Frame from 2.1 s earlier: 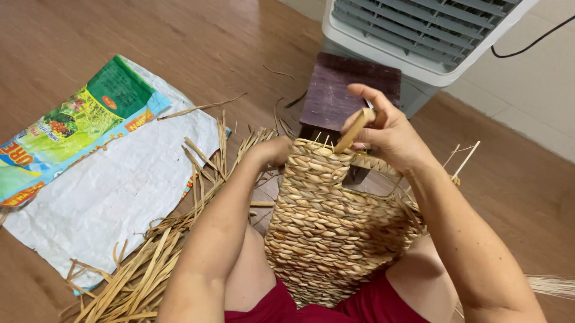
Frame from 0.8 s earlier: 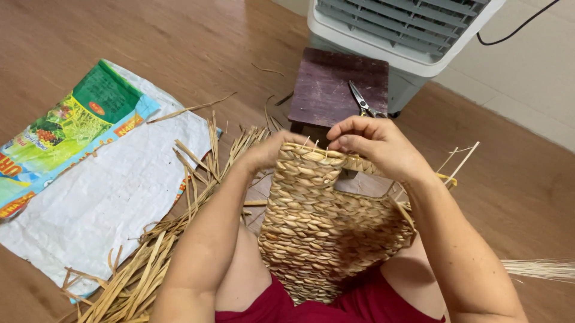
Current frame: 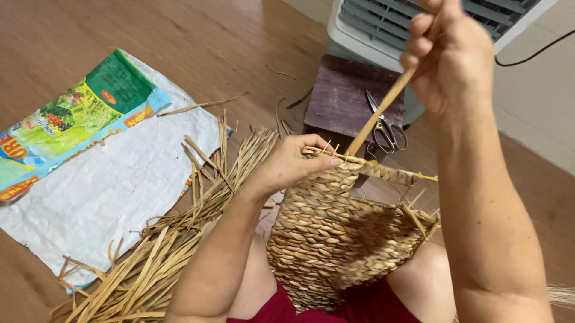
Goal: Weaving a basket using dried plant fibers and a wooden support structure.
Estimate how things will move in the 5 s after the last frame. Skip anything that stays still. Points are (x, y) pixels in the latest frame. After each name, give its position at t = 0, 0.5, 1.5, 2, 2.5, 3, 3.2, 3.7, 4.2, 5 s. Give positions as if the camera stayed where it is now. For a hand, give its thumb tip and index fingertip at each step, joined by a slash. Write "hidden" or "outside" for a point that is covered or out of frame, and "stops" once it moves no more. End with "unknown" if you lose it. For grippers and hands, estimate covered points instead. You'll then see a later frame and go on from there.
long dried fiber strand: (395, 92) (397, 102) (400, 125) (389, 126) (393, 136) (366, 125) (373, 135) (362, 147) (346, 146) (336, 157)
left hand: (334, 163)/(331, 153) (331, 163)/(329, 161) (334, 161)/(329, 157) (324, 160)/(338, 152) (337, 156)/(342, 159) (286, 150)/(279, 145) (298, 150)/(310, 125) (298, 165)/(302, 170) (320, 161)/(331, 154) (300, 157)/(309, 153)

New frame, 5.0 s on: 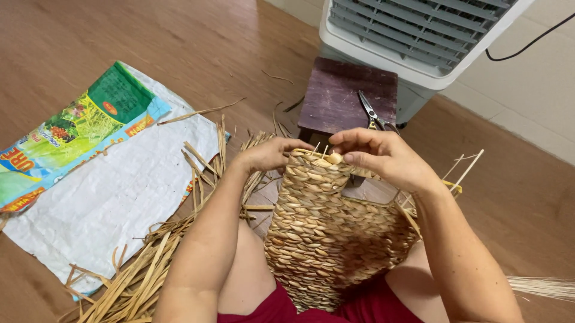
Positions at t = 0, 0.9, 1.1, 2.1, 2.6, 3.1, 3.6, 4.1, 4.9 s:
long dried fiber strand: (332, 159) (309, 124) (305, 99) (367, 91) (347, 137) (384, 72) (450, 109) (378, 151) (472, 154)
left hand: (298, 159)/(306, 155) (303, 120)/(307, 117) (303, 99)/(305, 89) (344, 152)/(340, 148) (339, 147)/(339, 145) (347, 147)/(345, 139) (334, 157)/(332, 152) (332, 159)/(329, 158) (313, 137)/(326, 150)
right hand: (345, 157)/(333, 140) (333, 138)/(327, 143) (324, 137)/(318, 145) (358, 136)/(346, 119) (359, 136)/(355, 128) (421, 21)/(411, 7) (466, 89)/(453, 90) (391, 159)/(406, 158) (380, 168)/(365, 148)

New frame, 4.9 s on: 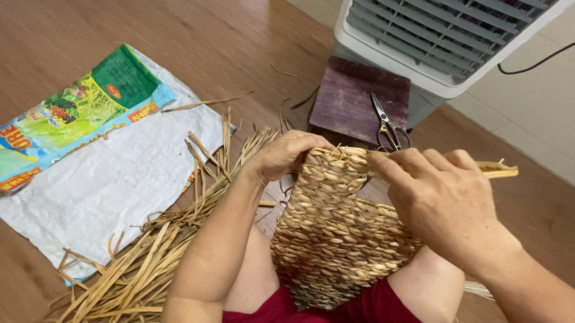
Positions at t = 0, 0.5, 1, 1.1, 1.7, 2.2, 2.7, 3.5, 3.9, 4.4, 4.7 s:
long dried fiber strand: (490, 170) (472, 167) (453, 164) (452, 162) (390, 160) (344, 148) (364, 126) (349, 151) (338, 155) (310, 129) (301, 101)
left hand: (324, 139)/(335, 152) (344, 162)/(341, 161) (327, 142)/(336, 156) (329, 142)/(338, 155) (325, 153)/(325, 158) (295, 156)/(290, 162) (311, 167)/(322, 143) (295, 177)/(302, 174) (292, 177)/(296, 178) (294, 120)/(296, 120) (283, 82)/(287, 67)
right hand: (394, 176)/(381, 155) (366, 172)/(373, 165) (350, 167)/(362, 168) (349, 169)/(361, 168) (474, 131)/(466, 132) (365, 165)/(340, 137) (372, 135)/(378, 90) (352, 144)/(347, 146) (357, 151)/(346, 142) (351, 141)/(340, 141) (326, 131)/(320, 142)

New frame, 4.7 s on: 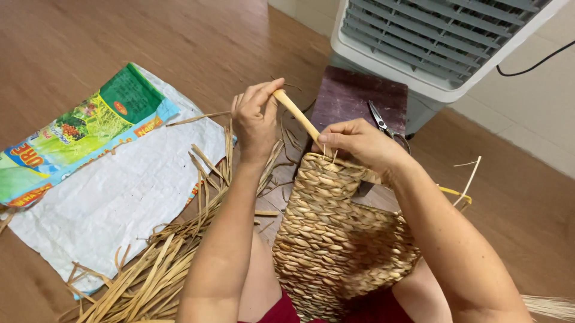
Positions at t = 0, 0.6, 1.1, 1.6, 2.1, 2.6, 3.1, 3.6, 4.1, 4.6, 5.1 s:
long dried fiber strand: (295, 110) (392, 79) (399, 106) (397, 113) (394, 109) (398, 116) (374, 128) (360, 140) (354, 86) (340, 132) (349, 153)
left hand: (277, 93)/(280, 78) (344, 152)/(338, 147) (333, 156)/(331, 155) (327, 160)/(325, 160) (324, 158)/(324, 159) (317, 141)/(334, 151) (324, 155)/(333, 157) (321, 149)/(325, 152) (303, 161)/(299, 167) (265, 165)/(261, 159) (315, 166)/(323, 166)
right hand: (320, 138)/(316, 149) outside (404, 153)/(391, 134) (386, 167)/(393, 159) (367, 165)/(381, 164) (358, 168)/(362, 155) (335, 165)/(341, 159) (377, 150)/(372, 132) (367, 131)/(367, 126) (357, 143)/(355, 108) (358, 155)/(356, 147)

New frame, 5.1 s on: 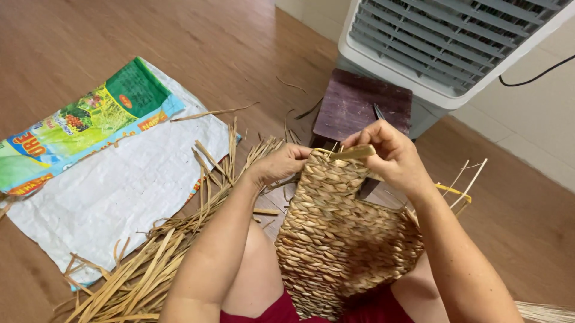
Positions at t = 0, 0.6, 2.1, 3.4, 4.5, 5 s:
long dried fiber strand: (354, 153) (340, 153) (333, 158) (332, 93) (396, 113) (355, 136)
left hand: (320, 165)/(327, 165) (298, 174)/(303, 170) (310, 168)/(317, 174) (323, 100)/(313, 80) (332, 141)/(333, 140) (332, 148)/(330, 149)
right hand: (363, 155)/(362, 146) (346, 162)/(339, 136) (351, 155)/(338, 151) (333, 127)/(330, 128) (518, 14)/(493, 13) (387, 142)/(389, 132)

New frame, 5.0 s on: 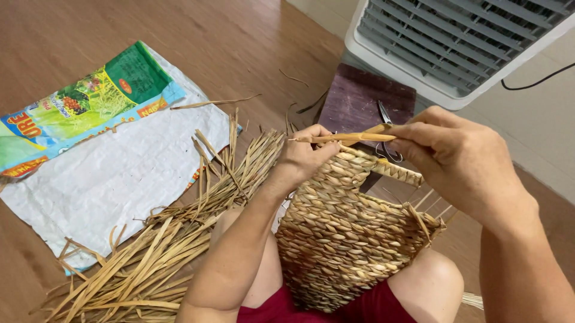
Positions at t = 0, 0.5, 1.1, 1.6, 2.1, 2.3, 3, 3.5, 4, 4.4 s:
long dried fiber strand: (364, 136) (383, 127) (381, 125) (380, 124) (378, 129) (378, 128) (342, 136) (356, 126) (348, 145) (339, 153)
left hand: (337, 147)/(335, 147) (330, 151)/(330, 151) (330, 150)/(330, 151) (320, 145)/(328, 148) (329, 146)/(335, 152) (330, 146)/(335, 151) (279, 175)/(269, 173) (334, 161)/(347, 130) (318, 166)/(326, 165) (290, 174)/(295, 171)
right hand: (397, 144)/(399, 134) (403, 155)/(417, 149) (382, 147)/(402, 154) (377, 168)/(389, 165) (372, 169)/(382, 164) (375, 168)/(384, 162) (348, 149)/(357, 111) (354, 143)/(351, 108) (355, 143)/(351, 136) (353, 149)/(347, 137)

